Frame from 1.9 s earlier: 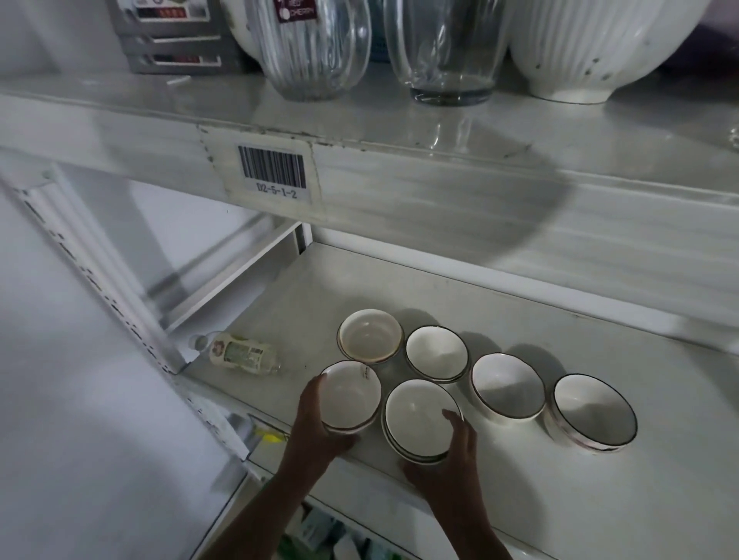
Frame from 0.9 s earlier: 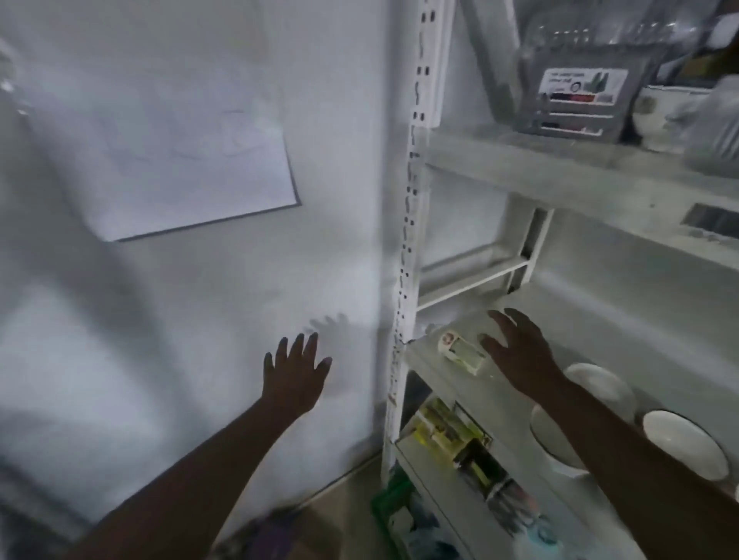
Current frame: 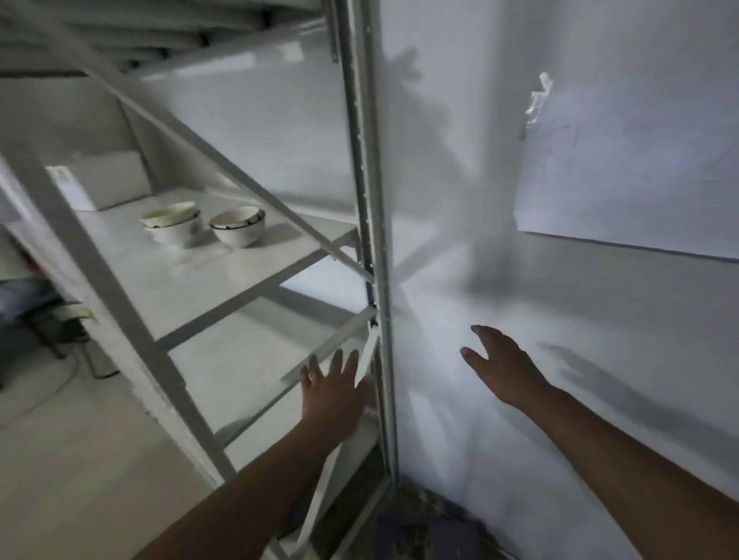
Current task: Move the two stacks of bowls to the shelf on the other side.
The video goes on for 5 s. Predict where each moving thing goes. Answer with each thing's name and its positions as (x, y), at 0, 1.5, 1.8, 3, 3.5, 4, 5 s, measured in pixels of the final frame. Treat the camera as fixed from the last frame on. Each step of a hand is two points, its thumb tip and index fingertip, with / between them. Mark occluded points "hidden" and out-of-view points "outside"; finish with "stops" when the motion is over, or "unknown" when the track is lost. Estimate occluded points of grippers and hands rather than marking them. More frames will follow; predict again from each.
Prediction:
left hand: (365, 378)/(354, 348) outside outside outside outside (117, 208)/(131, 200) (168, 243)/(158, 220)
right hand: (464, 348)/(473, 326) outside outside outside outside/(9, 234) (130, 193)/(147, 181) (213, 236)/(237, 230)

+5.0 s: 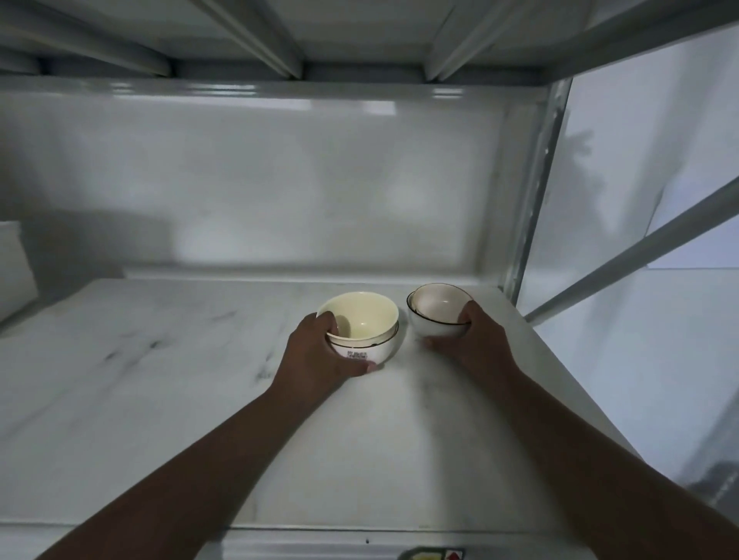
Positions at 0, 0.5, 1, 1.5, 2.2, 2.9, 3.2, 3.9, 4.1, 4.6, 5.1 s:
bowl stack with pale yellow top bowl: (359, 324) (356, 322) (392, 323) (503, 360) outside hidden hidden outside outside outside outside
stack of cream brown-rimmed bowls: (440, 309) (451, 311) (499, 336) (684, 430) hidden hidden hidden hidden hidden hidden hidden
left hand: (377, 369)/(340, 338) (376, 363)/(341, 333) (407, 373)/(368, 342) (517, 435)/(453, 383) outside unknown
right hand: (423, 338)/(450, 321) (430, 340)/(471, 338) (469, 373)/(522, 366) (611, 481)/(731, 485) unknown

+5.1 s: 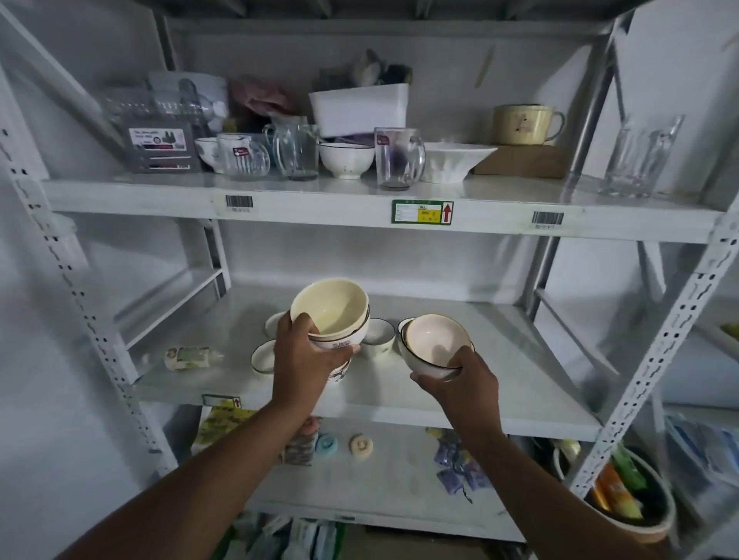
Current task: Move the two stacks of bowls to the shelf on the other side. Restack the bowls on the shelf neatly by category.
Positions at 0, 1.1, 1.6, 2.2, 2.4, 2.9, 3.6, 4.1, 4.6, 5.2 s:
bowl stack with pale yellow top bowl: (331, 313) (386, 349) (382, 356) (381, 351) (381, 348) (379, 348) (379, 347) (383, 356) (381, 355) (375, 308)
stack of cream brown-rimmed bowls: (436, 345) (435, 370) (436, 383) (435, 381) (435, 381) (434, 378) (435, 382) (422, 370) (432, 370) (432, 370)
left hand: (357, 350)/(317, 342) (398, 380)/(377, 366) (394, 388)/(373, 374) (392, 379)/(373, 347) (391, 375)/(373, 344) (391, 377)/(368, 339) (391, 375)/(368, 340) (370, 364)/(363, 350) (364, 364)/(365, 351) (359, 313)/(364, 311)
right hand: (412, 378)/(449, 373) (418, 383)/(437, 377) (419, 398)/(436, 387) (421, 397)/(438, 364) (418, 394)/(444, 363) (415, 388)/(446, 361) (449, 373)/(444, 355) (419, 350)/(413, 352) (398, 367)/(401, 363) (389, 315)/(391, 319)

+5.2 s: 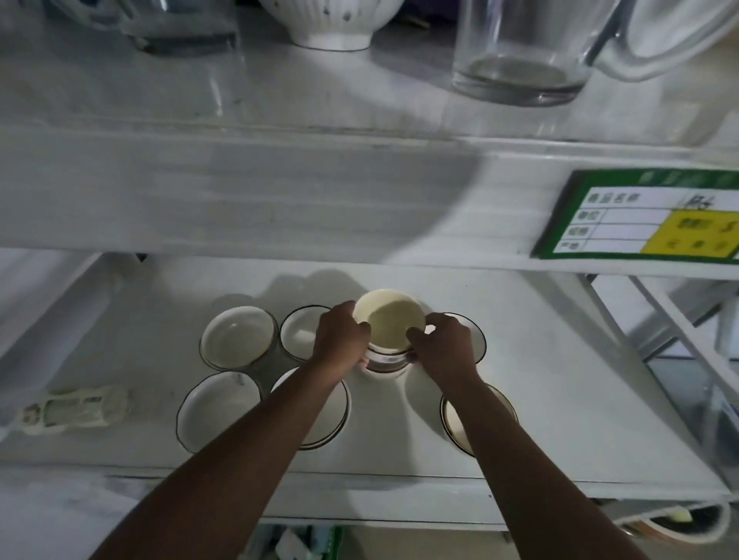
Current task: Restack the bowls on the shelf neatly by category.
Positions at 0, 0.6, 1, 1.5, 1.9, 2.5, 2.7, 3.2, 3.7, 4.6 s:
stack of white black-rimmed bowls: (320, 412) (320, 412) (320, 412) (320, 412) (320, 412) (305, 406) (309, 404) (297, 322) (302, 317) (309, 317)
left hand: (360, 328)/(367, 320) (360, 337)/(366, 329) (360, 335)/(360, 328) (352, 324)/(353, 331) (304, 352)/(298, 355) (282, 382)/(280, 374) (286, 378)/(282, 379) (269, 308)/(261, 322) (274, 309)/(269, 321) (273, 313)/(270, 320)
right hand: (412, 332)/(415, 334) (407, 338)/(412, 339) (410, 342)/(416, 346) (413, 332)/(417, 340) (392, 356)/(394, 373) (333, 422)/(335, 441) (341, 416)/(339, 436) (329, 335)/(328, 356) (319, 332)/(325, 340) (322, 369)/(341, 319)

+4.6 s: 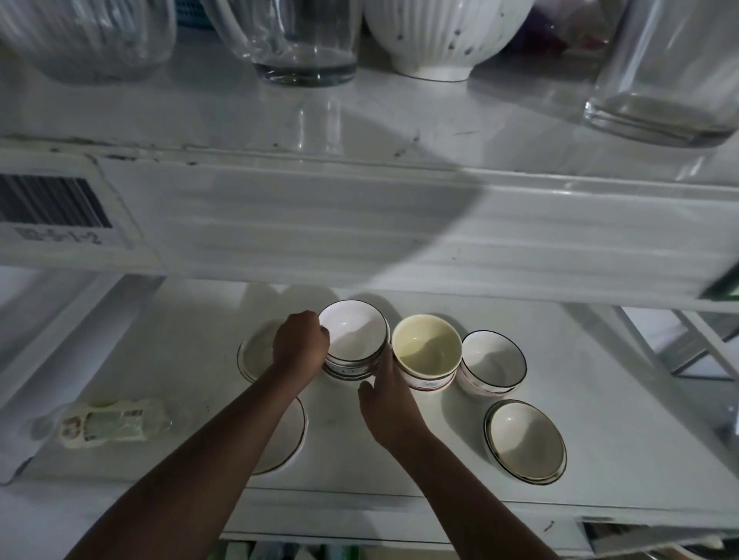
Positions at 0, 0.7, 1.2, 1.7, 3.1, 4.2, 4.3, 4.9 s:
stack of cream brown-rimmed bowls: (525, 441) (525, 441) (519, 439) (519, 438) (538, 364) (500, 352) (500, 352) (494, 350)
left hand: (313, 328)/(309, 334) (341, 341)/(332, 330) (489, 433)/(478, 422) (502, 448)/(501, 435) (525, 362)/(527, 365) (497, 375)/(481, 355) (497, 375)/(477, 353) (494, 375)/(475, 354)
right hand: (368, 387)/(385, 336) (463, 385)/(453, 380) (568, 440)/(560, 428) (552, 450)/(552, 444) (571, 362)/(568, 362) (528, 341)/(520, 345) (528, 342)/(519, 343) (516, 325)/(506, 327)

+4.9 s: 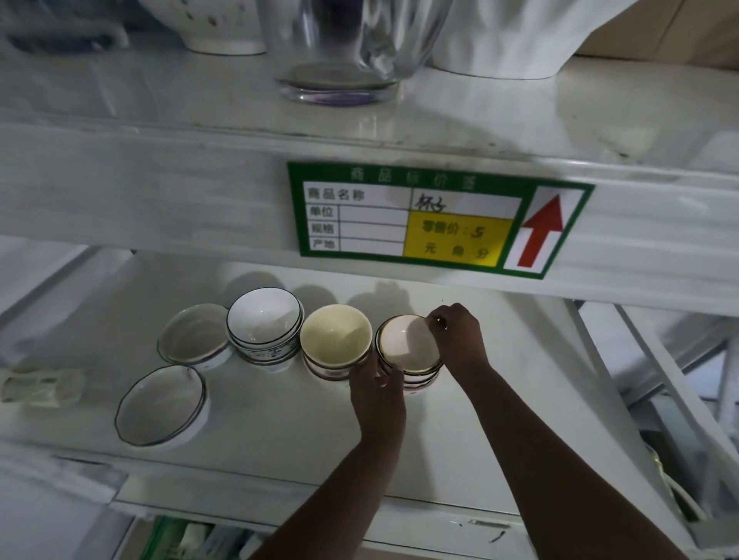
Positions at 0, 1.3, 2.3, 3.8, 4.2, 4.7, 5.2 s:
stack of white scalloped-rim bowls: (163, 408) (163, 408) (247, 387) (338, 324) (341, 325) (353, 325) (353, 325)
short stack of off-white bowls: (195, 336) (195, 336) (195, 336) (195, 336) (195, 336) (195, 336) (188, 350)
left hand: (397, 368)/(383, 347) (134, 391)/(117, 386) (205, 391)/(213, 391) (300, 317)/(294, 334) (293, 311)/(288, 333) (173, 331)/(144, 332) (156, 360)/(168, 358)
right hand: (435, 321)/(428, 322) (228, 362)/(228, 378) (273, 400)/(272, 399) (364, 326)/(367, 329) (368, 315)/(372, 307) (236, 299)/(228, 297) (202, 374)/(208, 387)

